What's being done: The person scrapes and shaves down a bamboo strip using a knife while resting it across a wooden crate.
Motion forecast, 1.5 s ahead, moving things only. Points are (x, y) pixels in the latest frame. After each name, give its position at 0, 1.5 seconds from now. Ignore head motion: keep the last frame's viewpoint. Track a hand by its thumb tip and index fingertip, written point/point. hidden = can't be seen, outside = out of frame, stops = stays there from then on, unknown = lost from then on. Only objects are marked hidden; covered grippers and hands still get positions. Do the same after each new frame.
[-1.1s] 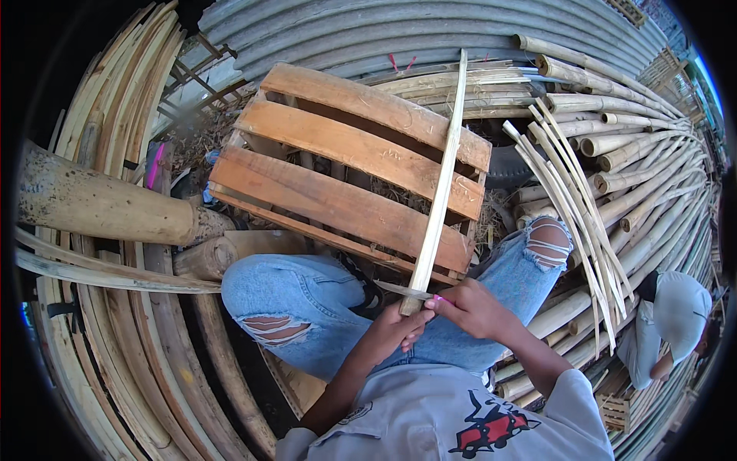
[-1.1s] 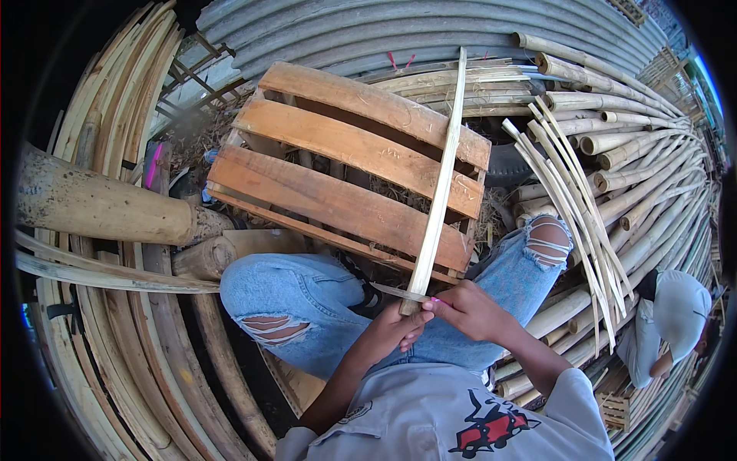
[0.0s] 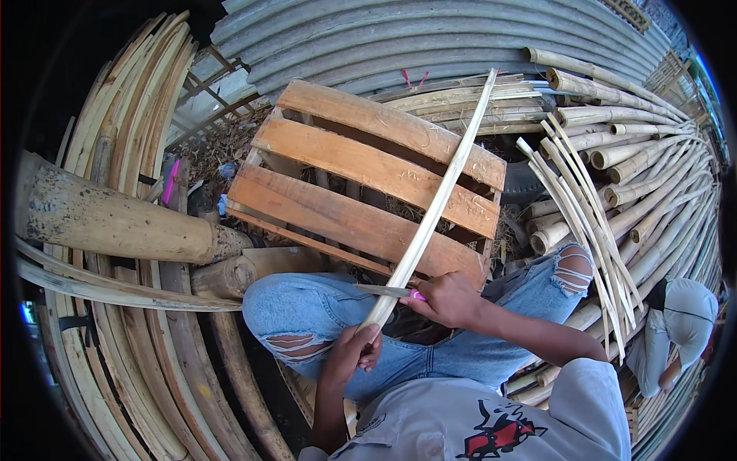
knife with pink handle: (405, 293) (430, 231)
left hand: (374, 324)/(373, 344) (386, 356)/(385, 373)
right hand: (405, 301)/(432, 299) (438, 227)/(457, 242)

